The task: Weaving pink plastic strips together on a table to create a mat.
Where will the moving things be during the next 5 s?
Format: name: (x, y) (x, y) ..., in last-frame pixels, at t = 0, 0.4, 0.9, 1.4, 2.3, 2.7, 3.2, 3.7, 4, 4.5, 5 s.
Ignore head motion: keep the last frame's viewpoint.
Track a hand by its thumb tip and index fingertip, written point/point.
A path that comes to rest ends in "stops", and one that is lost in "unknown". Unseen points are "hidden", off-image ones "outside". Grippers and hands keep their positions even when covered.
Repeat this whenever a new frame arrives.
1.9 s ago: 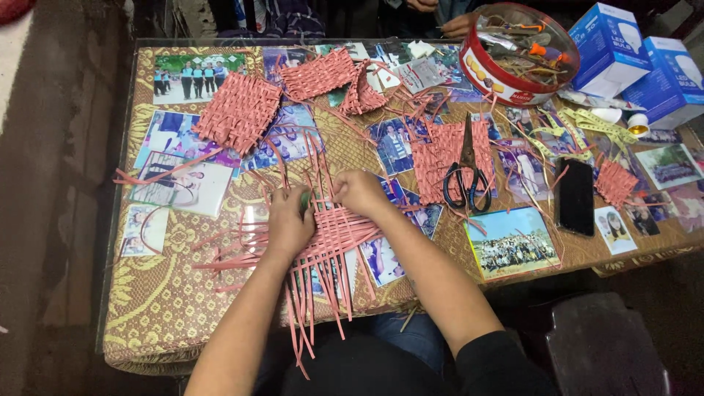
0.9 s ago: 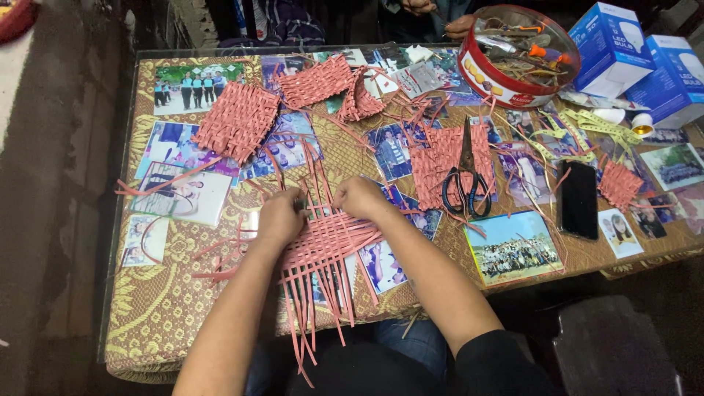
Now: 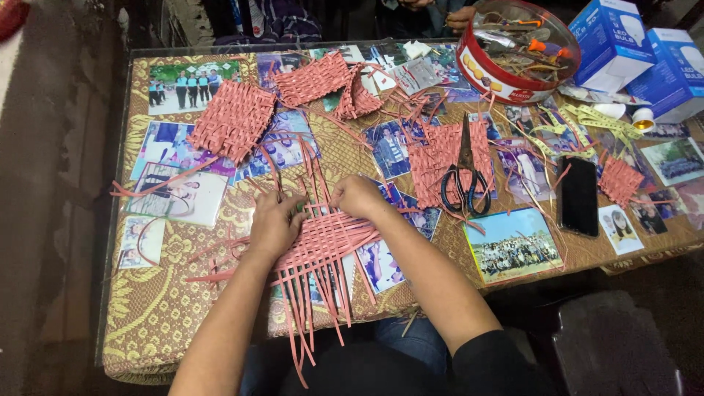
right hand: (334, 204)/(332, 205) (329, 199)/(328, 194) (308, 167)/(313, 164) (305, 164)/(310, 152) (279, 166)/(276, 156) (315, 176)/(317, 170) (339, 204)/(338, 204) (339, 200)/(336, 199) (341, 199)/(337, 200) (338, 198)/(336, 201) (336, 205)/(337, 207)

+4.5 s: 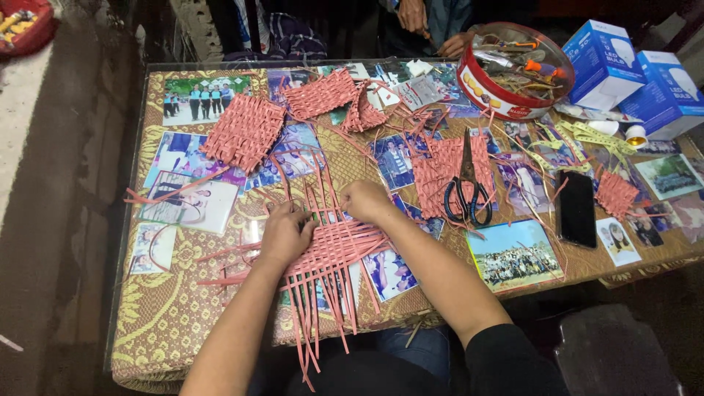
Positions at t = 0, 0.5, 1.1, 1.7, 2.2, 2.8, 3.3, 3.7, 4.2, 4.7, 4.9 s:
single pink plastic strip: (340, 209) (340, 211) (341, 211) (340, 206) (334, 206) (320, 205) stops
right hand: (345, 207)/(343, 210) (342, 214)/(344, 216) (345, 210)/(342, 212) (341, 210)/(342, 211) (339, 209)/(335, 206) (323, 201)/(323, 201) (319, 198)/(324, 196) (322, 204)/(323, 205) (329, 211)/(329, 209) stops

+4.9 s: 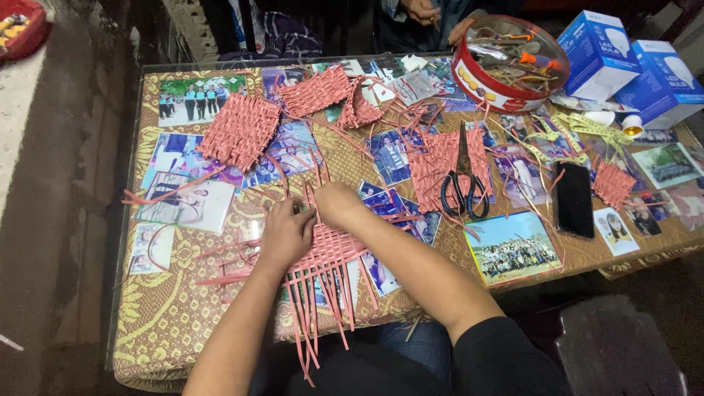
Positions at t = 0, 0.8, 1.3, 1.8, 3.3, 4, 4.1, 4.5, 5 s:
left hand: (314, 221)/(314, 214) (315, 222)/(313, 213) (314, 222)/(311, 216) (305, 223)/(312, 216) (302, 215)/(296, 218) (304, 217)/(301, 210) (308, 221)/(302, 207) (306, 221)/(303, 213) (304, 216)/(308, 207)
right hand: (326, 204)/(325, 204) (328, 211)/(334, 211) (328, 211)/(334, 211) (329, 213)/(330, 211) (308, 214)/(303, 215) (313, 213)/(309, 212) stops

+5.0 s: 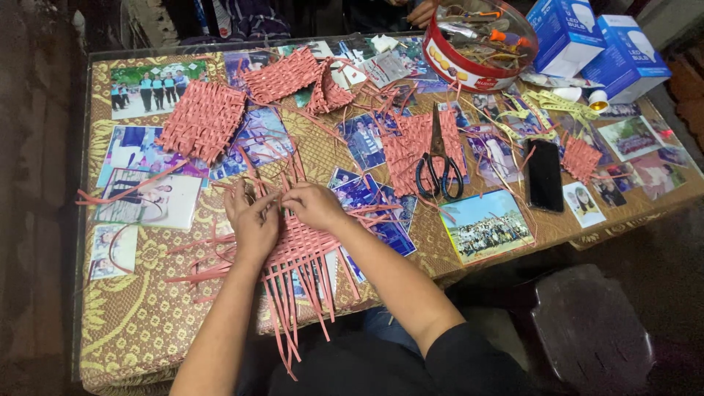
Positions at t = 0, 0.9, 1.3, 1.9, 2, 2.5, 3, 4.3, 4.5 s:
single pink plastic strip: (283, 199) (285, 208) (271, 211) (271, 215) (273, 214) (271, 214) (272, 216) stops
left hand: (276, 208)/(279, 198) (268, 212)/(265, 213) (264, 215)/(262, 220) (257, 205)/(262, 206) (259, 202)/(259, 202) (258, 212)/(260, 213) (254, 220)/(262, 215) (258, 226)/(254, 227) (253, 226)/(250, 230)
right hand: (285, 204)/(281, 203) (289, 212)/(281, 202) (272, 212)/(269, 211) (277, 214)/(279, 214) (277, 214)/(280, 214) (277, 214)/(280, 214) stops

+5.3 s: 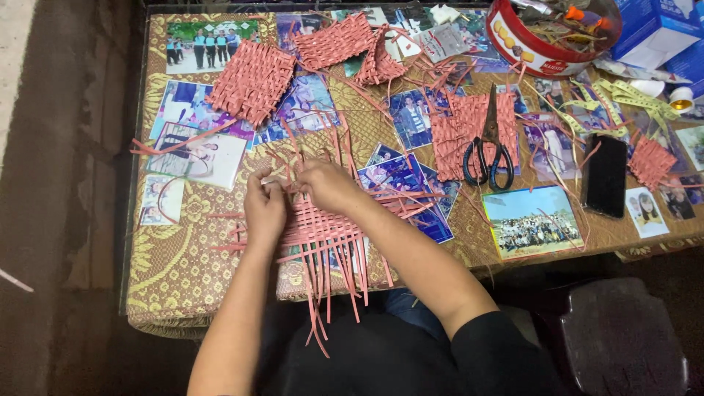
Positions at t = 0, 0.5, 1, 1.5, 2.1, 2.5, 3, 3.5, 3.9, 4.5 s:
unfinished pink woven mat with long loose ends: (315, 223) (317, 221) (319, 220) (329, 215) (331, 217) (329, 219) (332, 218) (330, 218) (330, 217) (325, 218)
single pink plastic strip: (295, 188) (297, 190) (297, 189) (342, 191) (358, 191) (353, 179) (356, 177) (350, 181) (349, 182) (323, 185)
left hand: (276, 190)/(270, 172) (280, 200)/(280, 179) (287, 196)/(285, 193) (292, 195)/(288, 189) (295, 197)/(288, 189) (289, 202)/(288, 190) (289, 200)/(288, 191) (288, 199)/(288, 190) (289, 198)/(288, 190) (294, 201)/(289, 191)
right hand: (301, 190)/(303, 193) (303, 188)/(305, 192) (305, 190)/(302, 192) (379, 178)/(378, 173) (374, 184)/(374, 183) (372, 176)/(373, 174) (379, 172)/(385, 179) (360, 182)/(365, 185) (364, 183)/(367, 185) (333, 199)/(328, 182)

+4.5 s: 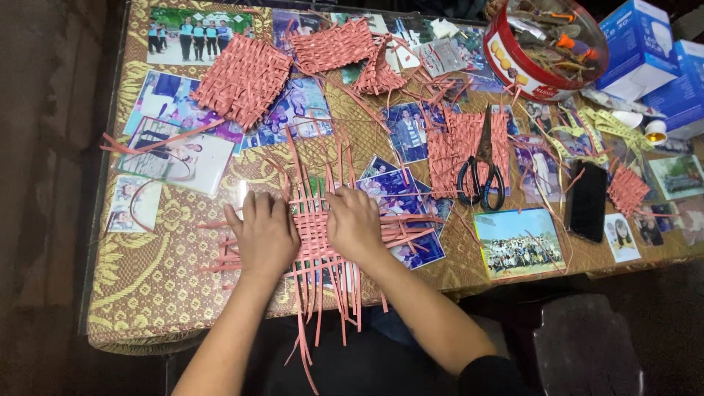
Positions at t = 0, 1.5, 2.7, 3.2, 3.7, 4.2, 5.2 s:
unfinished pink woven mat with long loose ends: (320, 234) (326, 232) (333, 237) (334, 236) (333, 232) (336, 234) (326, 230)
single pink plastic strip: (320, 199) (323, 206) (351, 212) (351, 210) (350, 209) (343, 209) hidden
left hand: (289, 215)/(283, 204) (316, 219)/(313, 205) (354, 248)/(332, 220) (351, 250)/(334, 222) (351, 250)/(331, 221) (343, 251)/(330, 220) (320, 223)/(309, 212)
right hand: (330, 214)/(326, 196) (339, 218)/(328, 209) (375, 209)/(377, 213) (372, 206)/(375, 209) (368, 203)/(369, 206) (359, 201)/(353, 194) (340, 219)/(338, 210)

